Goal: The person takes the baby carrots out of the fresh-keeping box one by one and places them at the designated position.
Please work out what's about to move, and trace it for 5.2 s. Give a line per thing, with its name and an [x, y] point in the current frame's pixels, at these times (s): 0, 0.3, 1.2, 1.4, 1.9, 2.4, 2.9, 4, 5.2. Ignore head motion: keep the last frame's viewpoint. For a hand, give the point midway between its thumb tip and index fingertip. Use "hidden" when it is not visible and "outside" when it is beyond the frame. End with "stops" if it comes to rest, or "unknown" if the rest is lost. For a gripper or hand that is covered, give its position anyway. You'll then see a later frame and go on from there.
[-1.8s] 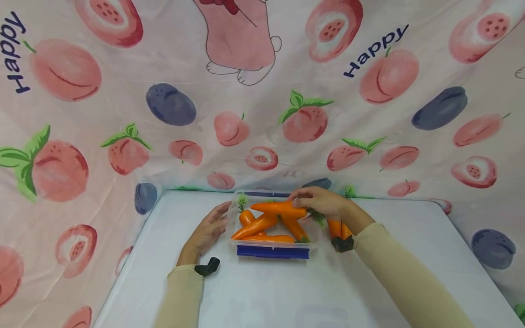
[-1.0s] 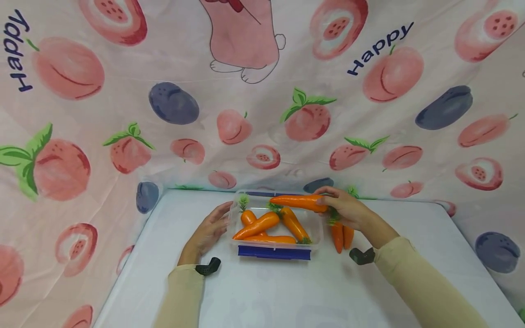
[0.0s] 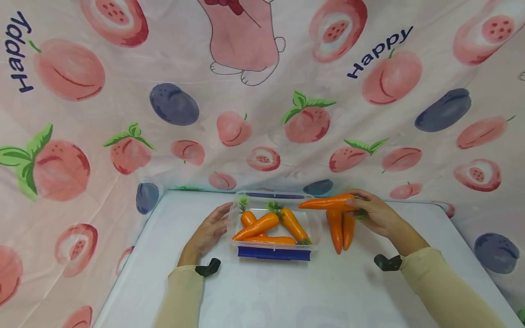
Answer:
orange toy carrot: [330, 203] [339, 196] [365, 206] [365, 211] [370, 220] [370, 219] [366, 221] [359, 219] [357, 224]
right hand: [345, 197] [356, 195] [376, 201] [377, 203] [385, 207] [384, 206] [382, 202] [376, 200] [371, 204]

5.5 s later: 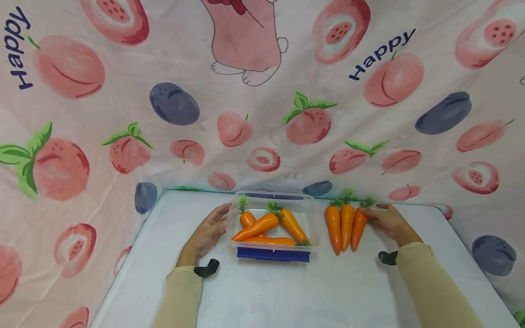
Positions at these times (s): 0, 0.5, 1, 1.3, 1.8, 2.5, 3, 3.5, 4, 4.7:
right hand: [370, 207] [373, 205] [380, 204] [371, 198] [352, 193] [318, 197] [294, 201] [276, 210] [269, 219] [264, 221]

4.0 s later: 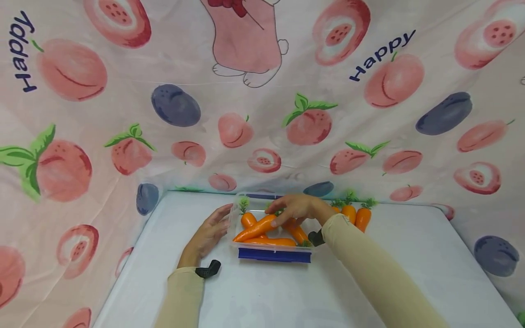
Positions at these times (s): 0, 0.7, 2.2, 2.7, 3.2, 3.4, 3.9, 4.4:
orange toy carrot: [258, 228] [258, 228] [263, 218] [274, 209] [288, 208] [294, 207] [313, 206] [335, 207]
right hand: [270, 220] [265, 222] [271, 207] [281, 198] [294, 194] [300, 192] [321, 182] [335, 186]

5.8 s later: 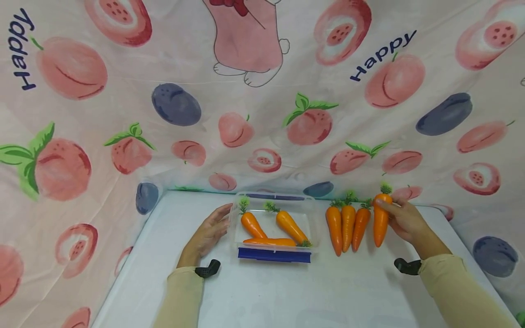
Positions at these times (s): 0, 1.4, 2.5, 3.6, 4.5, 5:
orange toy carrot: [381, 218] [381, 228] stops
right hand: [378, 197] [386, 211] [382, 214] [384, 216] [380, 204] [358, 196]

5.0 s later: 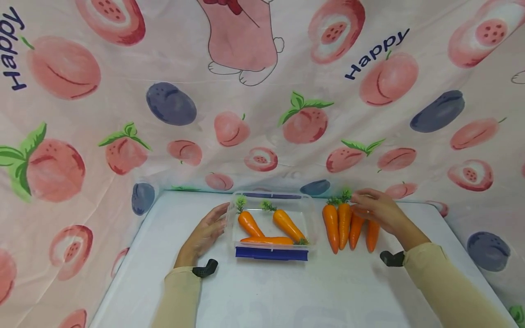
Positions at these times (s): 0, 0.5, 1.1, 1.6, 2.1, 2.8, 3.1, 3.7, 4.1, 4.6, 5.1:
orange toy carrot: [288, 225] [288, 225] [288, 225] [288, 225] [287, 226] [283, 229] [283, 229] [283, 225] [284, 217] [291, 211] [303, 207]
right hand: [354, 194] [330, 192] [299, 195] [282, 200] [277, 209] [271, 224] [270, 224] [269, 215] [269, 206] [276, 195] [291, 189]

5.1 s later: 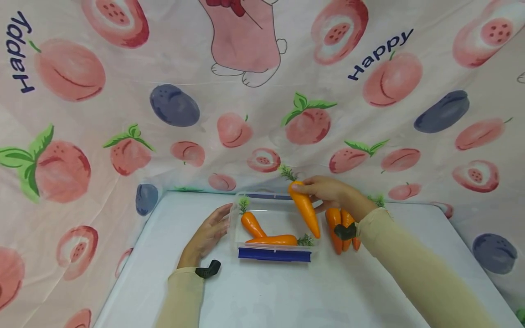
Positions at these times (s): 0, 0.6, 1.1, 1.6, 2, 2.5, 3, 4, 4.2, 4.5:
orange toy carrot: [306, 208] [319, 209] [335, 213] [351, 210] [370, 208] [390, 207] [400, 216] [394, 231] stops
right hand: [294, 190] [311, 189] [330, 188] [349, 183] [367, 182] [389, 186] [400, 196] [400, 216] stops

